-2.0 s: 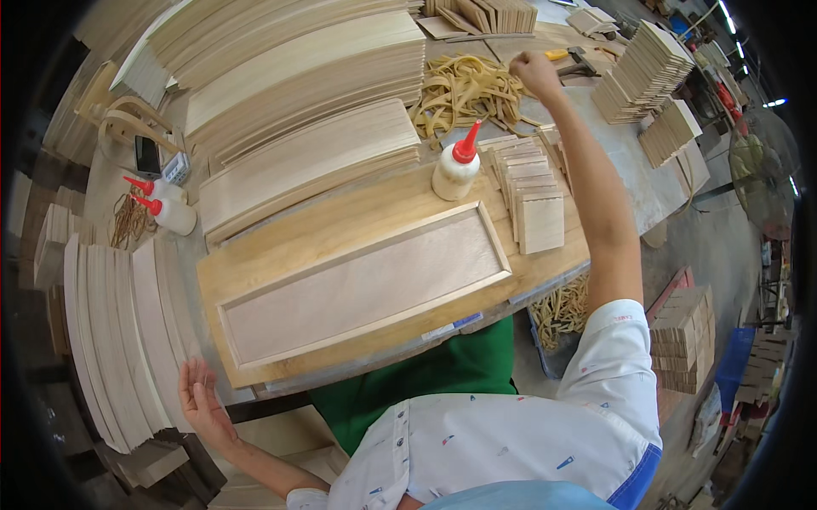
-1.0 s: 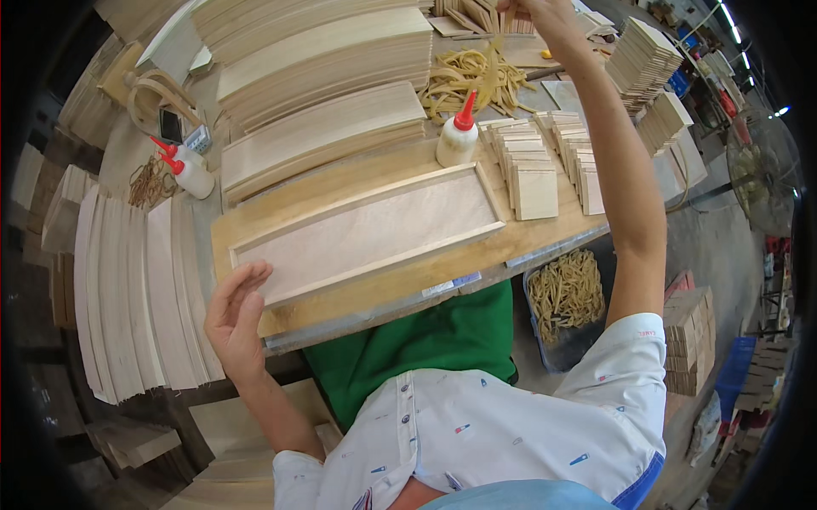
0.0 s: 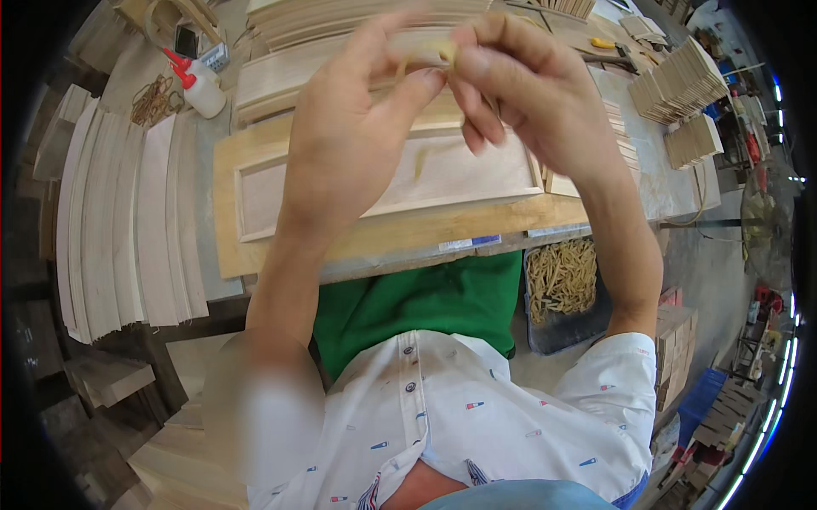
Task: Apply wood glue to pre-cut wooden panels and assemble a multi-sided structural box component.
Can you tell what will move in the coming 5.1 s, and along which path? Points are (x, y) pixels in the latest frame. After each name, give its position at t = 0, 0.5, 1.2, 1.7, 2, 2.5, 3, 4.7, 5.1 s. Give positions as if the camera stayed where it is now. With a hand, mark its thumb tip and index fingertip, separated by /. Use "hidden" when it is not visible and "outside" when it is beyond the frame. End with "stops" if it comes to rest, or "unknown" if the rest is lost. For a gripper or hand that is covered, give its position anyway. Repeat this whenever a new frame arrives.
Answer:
long wooden box: (393, 176) (393, 176) (393, 176) (387, 180) (391, 183) (393, 192) (399, 225) (392, 192) (392, 192)
yellow rubber band: (434, 57) (376, 186) (371, 132) (382, 135) (389, 162) (400, 210) (412, 260) hidden hidden
left hand: (426, 79)/(406, 24) (225, 234)/(213, 199) (236, 174)/(243, 165) (228, 178)/(233, 175) (227, 164)/(237, 165) (221, 211)/(239, 208) (192, 253)/(208, 233) (223, 216)/(197, 178) (190, 253)/(182, 233)
right hand: (480, 47)/(451, 49) (571, 156)/(564, 127) (539, 117)/(528, 122) (532, 130)/(515, 123) (522, 119)/(511, 126) (542, 156)/(524, 182) (559, 181)/(531, 181) (563, 85)/(565, 72) (541, 46)/(548, 46)

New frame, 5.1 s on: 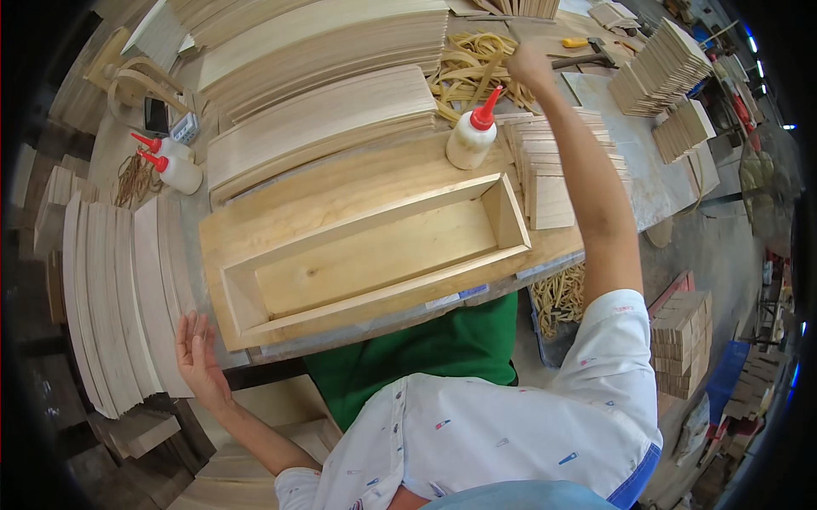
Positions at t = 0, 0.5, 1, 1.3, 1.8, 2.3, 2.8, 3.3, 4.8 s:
long wooden box: (377, 252) (377, 252) (377, 252) (377, 252) (377, 252) (369, 243) (375, 246) (363, 250) (360, 258)
yellow rubber band: hidden (559, 97) (400, 320) (370, 302) (357, 270) (343, 208) hidden hidden hidden
left hand: (194, 335)/(184, 314) (272, 321)/(240, 280) (284, 352)/(279, 302) (226, 341)/(210, 309) (233, 299)/(223, 264) (219, 265)/(228, 252) (220, 261)/(233, 257) (282, 326)/(249, 246) (390, 300)/(390, 249)
right hand: (506, 62)/(514, 60) (512, 41)/(511, 34) (503, 283)/(488, 261) (549, 203)/(537, 182) (529, 179)/(518, 155) (513, 151)/(499, 157) (516, 167)/(501, 163) (487, 257)/(440, 180) (484, 265)/(446, 185)

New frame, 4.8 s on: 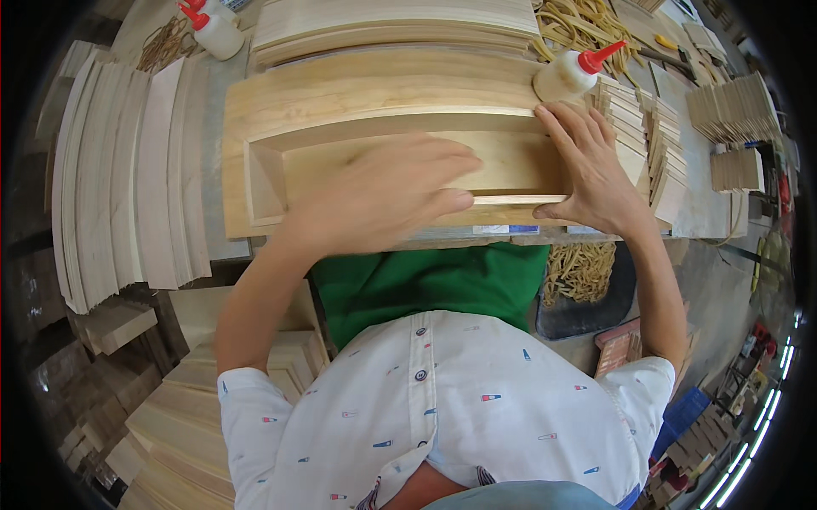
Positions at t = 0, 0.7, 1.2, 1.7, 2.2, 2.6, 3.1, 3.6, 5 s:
left hand: (456, 208)/(466, 152) (493, 169)/(512, 161) (418, 290)/(437, 259) (369, 202)/(396, 158) (322, 206)/(342, 162) (258, 208)/(289, 160) (253, 213)/(237, 196) (314, 217)/(303, 116) (315, 213)/(325, 109)
right hand: (549, 205)/(545, 108) (548, 206)/(544, 106) (557, 192)/(545, 94) (565, 191)/(539, 89) (570, 201)/(544, 92) (575, 198)/(543, 92) (560, 225)/(545, 108) (568, 205)/(546, 105) (559, 211)/(551, 110)

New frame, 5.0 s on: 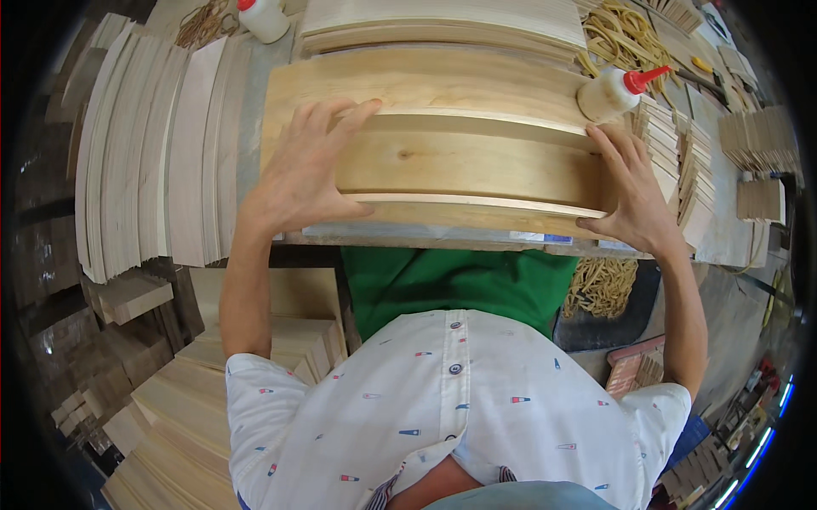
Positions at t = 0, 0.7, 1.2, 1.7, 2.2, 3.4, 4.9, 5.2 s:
long wooden box: (462, 162) (460, 171) (452, 194) (451, 177) (473, 168) (454, 157) (494, 149) (480, 129)
left hand: (355, 204)/(374, 102) (298, 150)/(294, 110) (295, 153)/(293, 116) (278, 159)/(276, 126) (297, 183)/(296, 158) (621, 232)/(609, 210) (339, 184)/(316, 154) (351, 174)/(324, 145)
right hand: (592, 224)/(593, 125) (634, 149)/(621, 145) (627, 153)/(623, 151) (645, 161)/(630, 155) (641, 214)/(632, 188) (631, 161)/(620, 140) (330, 108)/(346, 105) (338, 94)/(355, 95)

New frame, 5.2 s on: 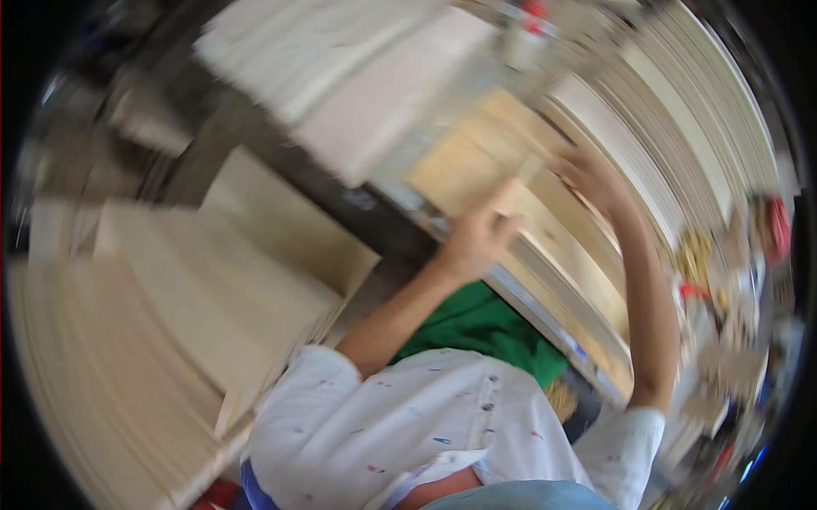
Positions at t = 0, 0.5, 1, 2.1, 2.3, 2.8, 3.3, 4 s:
long wooden box: (568, 249) (583, 247) (485, 82) (166, 277) (166, 277) hidden hidden hidden
long pale wooden panel: (619, 147) (619, 147) (619, 147) (619, 147) (619, 147) (617, 160) (621, 170) (574, 236)
long pinkish wooden panel: hidden hidden hidden hidden hidden hidden (606, 184) (542, 279)
left hand: (519, 222)/(508, 183) (472, 257)/(459, 222) (456, 273)/(458, 252) (434, 275)/(435, 253) (457, 241)/(459, 230) (564, 107)/(543, 79) (549, 114)/(528, 85) (459, 229)/(454, 190)
right hand: (549, 164)/(548, 171) (635, 291)/(640, 260) (598, 225)/(574, 193) (156, 327)/(179, 293) (498, 206)/(500, 185) (659, 225)/(662, 230) (663, 245)/(675, 246) (572, 359)/(603, 340)

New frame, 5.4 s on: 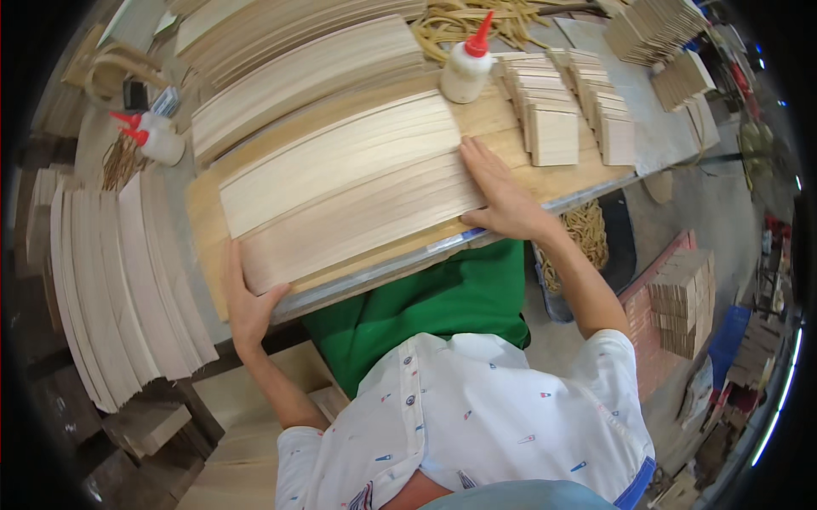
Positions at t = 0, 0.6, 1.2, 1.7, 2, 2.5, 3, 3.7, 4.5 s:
glue bottle with red nozzle: (466, 70) (469, 68) (382, 199) (368, 135) (294, 108) (222, 128) (215, 141) (283, 104) (218, 118)
long pale wooden panel: (340, 157) (316, 162) stops
long pinkish wooden panel: (364, 219) (371, 210) (335, 227) stops
left hand: (286, 287)/(243, 238) (304, 276)/(261, 226) (414, 211)/(380, 157) (372, 235)/(324, 173) (346, 260)/(307, 197) (348, 261)/(308, 197) (348, 262)/(307, 197) (346, 265)/(307, 198) (347, 277)/(313, 206)
right hand: (473, 215)/(468, 144) (454, 87)/(478, 57) (443, 202)/(421, 126) (435, 117)/(406, 91) (337, 87)/(333, 61) (233, 126)/(241, 91) (227, 145)/(230, 102) (302, 112)/(305, 67) (240, 131)/(249, 88)

